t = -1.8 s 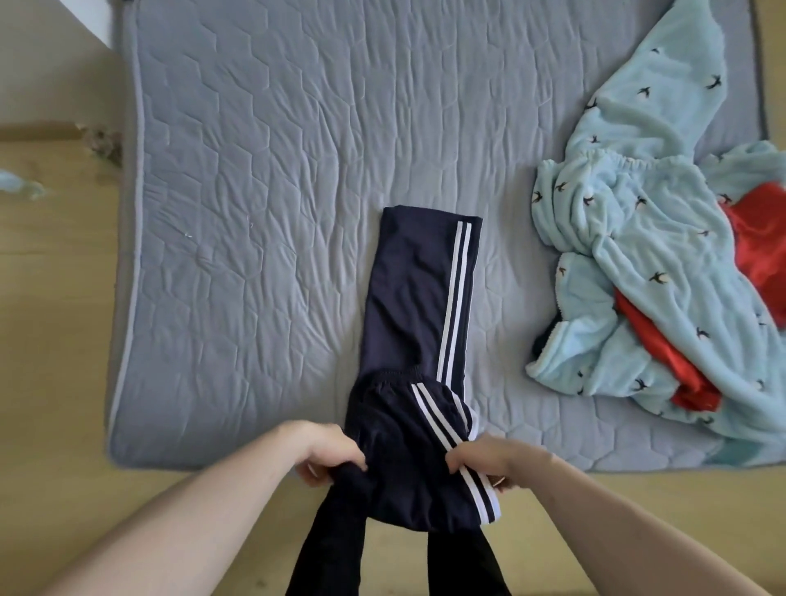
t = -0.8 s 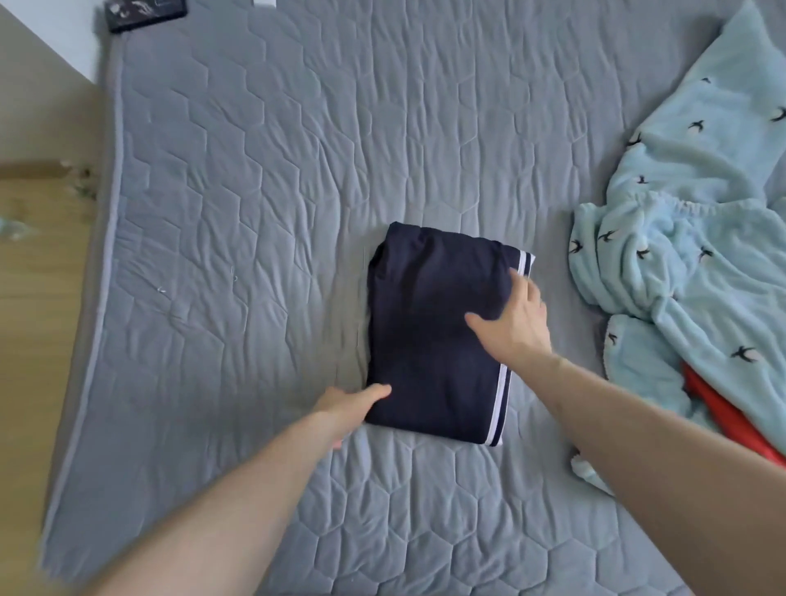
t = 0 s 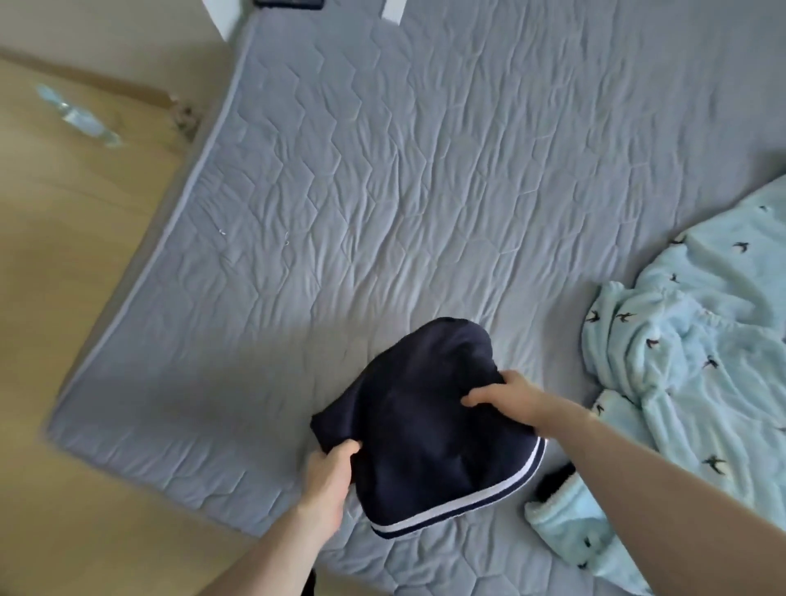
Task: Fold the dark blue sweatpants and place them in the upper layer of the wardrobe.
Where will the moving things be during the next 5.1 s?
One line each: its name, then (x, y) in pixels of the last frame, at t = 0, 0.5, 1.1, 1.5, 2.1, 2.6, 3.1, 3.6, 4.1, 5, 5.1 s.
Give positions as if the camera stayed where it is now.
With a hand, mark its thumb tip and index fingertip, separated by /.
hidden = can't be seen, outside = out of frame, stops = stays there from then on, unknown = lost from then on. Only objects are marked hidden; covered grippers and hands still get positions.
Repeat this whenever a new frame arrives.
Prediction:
left hand: (359, 449)/(358, 443) outside unknown
right hand: (462, 408)/(472, 396) outside/(372, 526) unknown

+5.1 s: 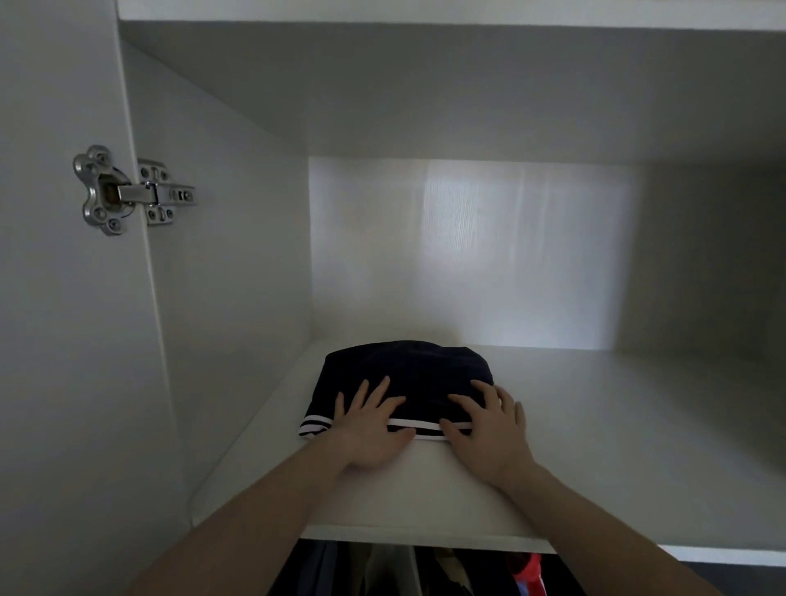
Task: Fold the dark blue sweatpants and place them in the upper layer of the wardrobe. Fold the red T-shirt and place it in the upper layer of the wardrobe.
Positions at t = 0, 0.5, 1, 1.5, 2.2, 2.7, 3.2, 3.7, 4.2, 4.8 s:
dark blue sweatpants with white stripes: (403, 385) (386, 351) (377, 342) (382, 346) (396, 396) hidden hidden hidden hidden hidden
left hand: (412, 426)/(403, 392) (389, 387)/(383, 367) (375, 371)/(373, 349) (376, 385)/(364, 352) outside/(572, 581) unknown
right hand: (442, 417)/(450, 392) (426, 386)/(436, 363) (420, 377)/(426, 352) (426, 402)/(444, 374) outside unknown

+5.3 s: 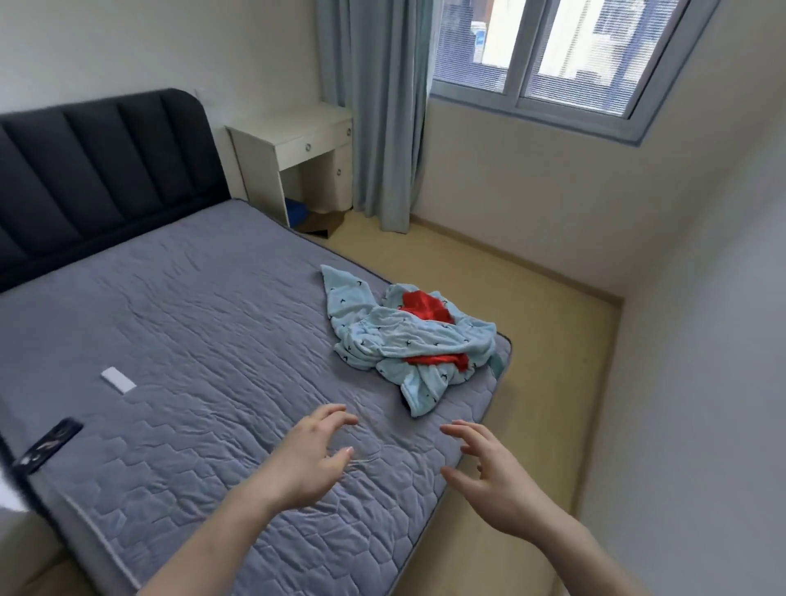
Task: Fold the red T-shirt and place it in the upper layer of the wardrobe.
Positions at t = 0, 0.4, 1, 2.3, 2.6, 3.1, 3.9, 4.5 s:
red T-shirt: (426, 308) (426, 308) (426, 308) (428, 332) (405, 367) (326, 420) (308, 420) (337, 447)
left hand: (353, 443)/(359, 416) (375, 403)/(373, 385) (394, 358)/(388, 351) (412, 371)/(403, 363) (426, 367)/(412, 358) (290, 355)/(306, 342) (230, 343)/(236, 358) (199, 487)/(206, 505)
right hand: (440, 464)/(439, 426) (459, 385)/(451, 366) (460, 354)/(451, 343) (445, 306)/(436, 297) (415, 315)/(406, 298) (393, 344)/(384, 337) (342, 379)/(339, 385) (385, 390)/(388, 374)

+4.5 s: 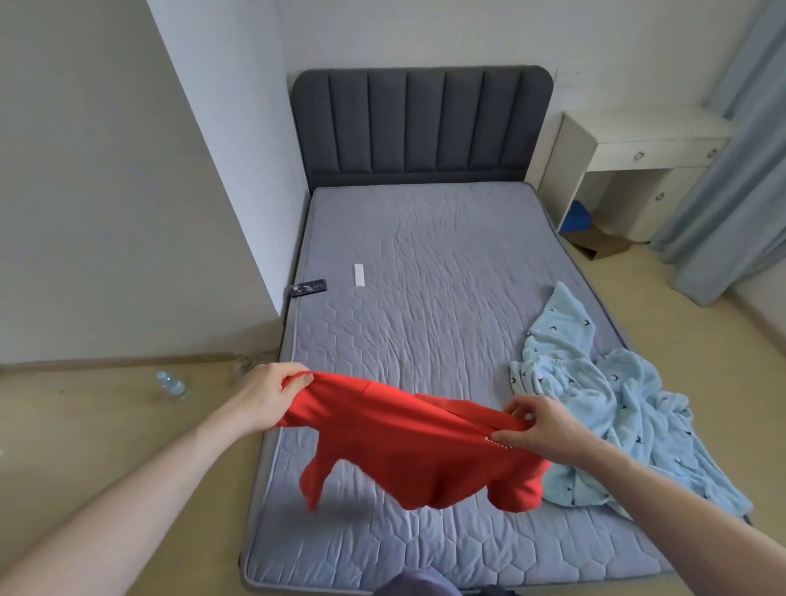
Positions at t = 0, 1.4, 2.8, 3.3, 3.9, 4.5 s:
red T-shirt: (415, 442) (400, 448) (407, 460) (403, 462) (406, 458) (376, 452)
left hand: (309, 375)/(306, 390) (338, 436)/(327, 425) (429, 529)/(425, 522) (444, 556)/(445, 559) (469, 564)/(449, 549) (357, 527)/(353, 526)
right hand: (491, 439)/(507, 428) (435, 410)/(451, 394) (482, 428)/(486, 433) (462, 424)/(466, 430) (461, 421)/(464, 426) (391, 387)/(394, 397)

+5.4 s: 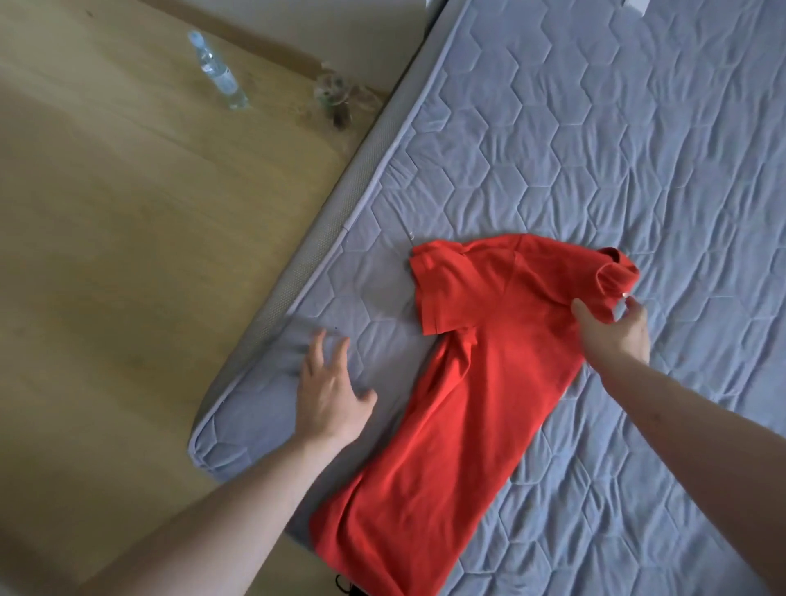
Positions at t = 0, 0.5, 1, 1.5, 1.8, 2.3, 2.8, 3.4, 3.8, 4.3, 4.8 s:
red T-shirt: (479, 393) (477, 378) (484, 381) (495, 366) (510, 408) (468, 431) (415, 490) (418, 503) (408, 510) (402, 509) (411, 511)
left hand: (373, 391)/(347, 341) (429, 287)/(399, 264) (503, 265)/(490, 247) (571, 409)/(590, 347) (505, 384)/(522, 378) (362, 436)/(362, 430) (322, 453)/(331, 458) (355, 547)/(335, 532) (356, 590)/(377, 578) outside/(294, 527) (375, 594)/(359, 581)
right hand: (572, 301)/(624, 301) (564, 291)/(579, 275) (586, 293)/(606, 287) (576, 252)/(581, 271) (534, 292)/(586, 276) (542, 328)/(560, 290) (405, 546)/(404, 461) outside/(383, 533) (439, 492)/(471, 417) (436, 469)/(445, 454) (430, 491)/(435, 454)

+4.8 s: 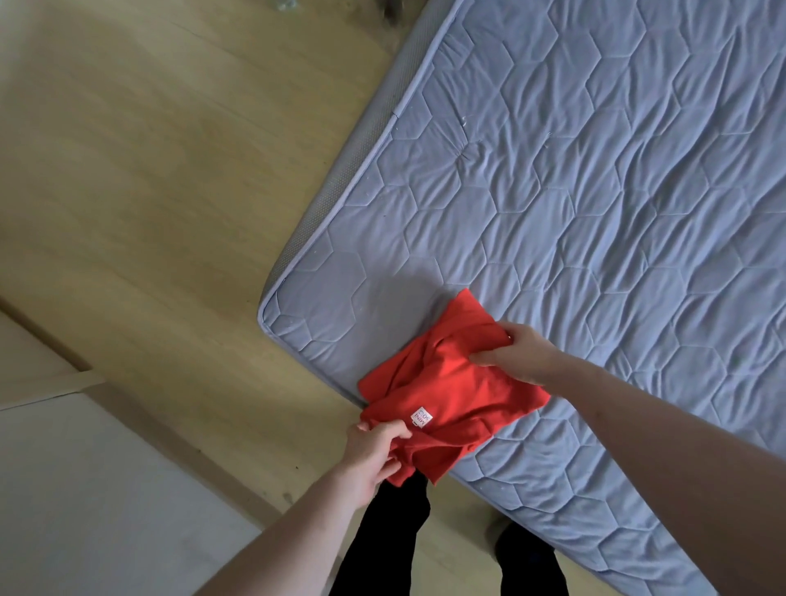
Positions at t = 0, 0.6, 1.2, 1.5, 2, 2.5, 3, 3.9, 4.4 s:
red T-shirt: (448, 387) (455, 390) (455, 392) (460, 402) (467, 479) hidden hidden hidden hidden
left hand: (414, 437)/(400, 429) (374, 415)/(382, 403) (432, 426)/(408, 388) (419, 433)/(419, 404) outside/(347, 479) unknown
right hand: (467, 361)/(474, 335) (482, 357)/(490, 345) (487, 382)/(502, 326) (502, 393)/(500, 345) (569, 425)/(546, 325) unknown

